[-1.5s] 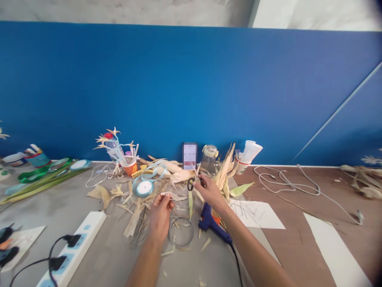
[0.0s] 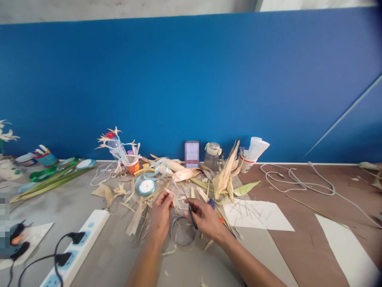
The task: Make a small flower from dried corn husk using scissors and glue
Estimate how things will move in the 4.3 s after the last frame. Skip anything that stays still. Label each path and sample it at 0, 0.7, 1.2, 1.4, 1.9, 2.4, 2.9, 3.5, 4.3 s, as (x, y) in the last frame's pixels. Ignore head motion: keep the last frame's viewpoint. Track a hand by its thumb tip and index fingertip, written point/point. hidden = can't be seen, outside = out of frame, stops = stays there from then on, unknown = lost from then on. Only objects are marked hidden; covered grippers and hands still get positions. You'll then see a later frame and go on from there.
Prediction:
black-handled scissors: (190, 208) (188, 210) (189, 211) (189, 211) (189, 210) (191, 206) (191, 192) (195, 190) (181, 205)
small pale corn husk piece: (170, 193) (176, 197) (178, 198) (178, 198) (178, 198) (178, 197) (183, 195) (179, 196) (173, 193)
left hand: (174, 194)/(173, 197) (178, 195)/(178, 198) (180, 198)/(178, 203) (180, 198)/(179, 203) (179, 198)/(178, 204) (179, 196)/(180, 200) (187, 199)/(183, 191) (182, 197)/(180, 199) (176, 196)/(173, 194)
right hand: (187, 213)/(183, 207) (188, 218)/(184, 214) (188, 218)/(186, 216) (190, 219)/(187, 216) (191, 219)/(190, 220) (190, 213)/(188, 212) (186, 196)/(185, 185) (194, 195)/(191, 185) (181, 212)/(177, 208)

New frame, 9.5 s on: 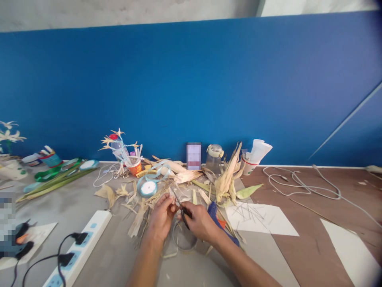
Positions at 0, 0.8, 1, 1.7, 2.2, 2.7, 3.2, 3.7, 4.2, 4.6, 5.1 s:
black-handled scissors: (181, 208) (188, 188) (185, 202) (179, 211) (180, 212) (180, 211) (181, 210) (181, 210) (181, 211) (180, 212) (187, 202)
right hand: (183, 215)/(179, 215) (192, 195)/(190, 189) (184, 208)/(181, 199) (180, 222)/(178, 215) (181, 220)/(181, 218) (185, 219)/(182, 218) (181, 220)/(182, 216) (181, 220)/(181, 215) (182, 221)/(181, 216) (184, 221)/(182, 219) (187, 210)/(187, 198)

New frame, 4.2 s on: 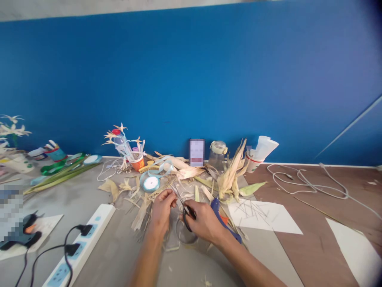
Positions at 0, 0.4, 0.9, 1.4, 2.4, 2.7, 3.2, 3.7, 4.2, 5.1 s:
black-handled scissors: (184, 206) (184, 207) (191, 198) (189, 193) (189, 196) stops
small pale corn husk piece: (174, 190) (173, 189) (170, 188) (171, 187) (177, 194) (175, 195) (186, 190) (167, 215) (174, 213) (197, 182)
left hand: (176, 195)/(176, 198) (176, 194)/(174, 197) (174, 190)/(173, 192) (173, 190)/(171, 186) (151, 184)/(152, 186) (148, 186)/(149, 189) (170, 199)/(169, 201) (140, 187)/(142, 189) (150, 188)/(151, 185) (167, 200)/(167, 205)
right hand: (185, 216)/(183, 211) (186, 216)/(185, 214) (189, 205)/(189, 193) (192, 198)/(193, 184) (176, 199)/(177, 203) (176, 201)/(174, 205) (189, 190)/(188, 195) (171, 229)/(169, 233) (177, 216)/(175, 221) (198, 185)/(198, 191)

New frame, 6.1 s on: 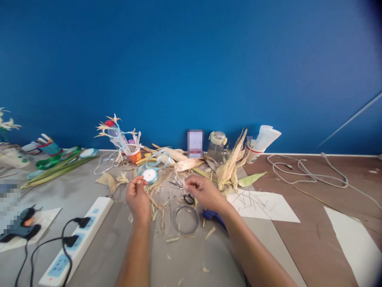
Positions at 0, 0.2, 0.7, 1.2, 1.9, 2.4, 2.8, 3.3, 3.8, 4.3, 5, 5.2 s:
small pale corn husk piece: (184, 184) hidden hidden hidden (201, 174) (199, 172) (190, 179) (187, 182) (179, 179) stops
thin wire stem: hidden hidden hidden hidden hidden (167, 182) (179, 186) stops
left hand: (139, 181)/(143, 178) (134, 183)/(136, 180) (126, 187)/(127, 184) (137, 184)/(141, 183) (171, 192)/(175, 186) (164, 183)/(165, 186) (179, 186)/(180, 190) (183, 190)/(185, 193) (180, 185)/(180, 186) stops
right hand: (187, 187)/(186, 193) (168, 229)/(166, 235) (170, 215)/(168, 217) (167, 224)/(167, 228) (202, 177)/(201, 181) (199, 175)/(201, 182) (190, 179)/(191, 185) (189, 182)/(187, 186) stops

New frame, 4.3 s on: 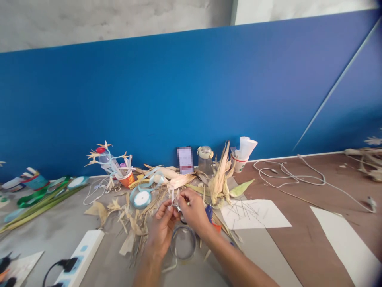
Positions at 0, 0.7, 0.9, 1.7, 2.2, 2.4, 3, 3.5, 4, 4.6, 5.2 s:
small pale corn husk piece: (174, 197) (173, 197) (174, 197) (177, 201) (184, 209) (185, 211) (184, 209) stops
thin wire stem: (173, 206) (173, 207) (173, 207) (176, 212) (181, 217) (182, 219) (181, 218) (181, 218) stops
left hand: (174, 206)/(173, 202) (173, 207)/(172, 205) (174, 207)/(175, 204) (178, 211)/(176, 209) (184, 215)/(182, 216) (185, 216)/(184, 219) (184, 215)/(185, 217) (184, 215)/(184, 217) (183, 213)/(184, 217) stops
right hand: (181, 197)/(179, 202) (179, 199)/(179, 205) (179, 198)/(179, 204) (181, 192)/(179, 194) (183, 203)/(185, 205) (185, 204)/(185, 207) (185, 203)/(185, 207) (184, 204)/(184, 208) (181, 203)/(184, 206) (178, 202)/(184, 207) (178, 202)/(183, 206)

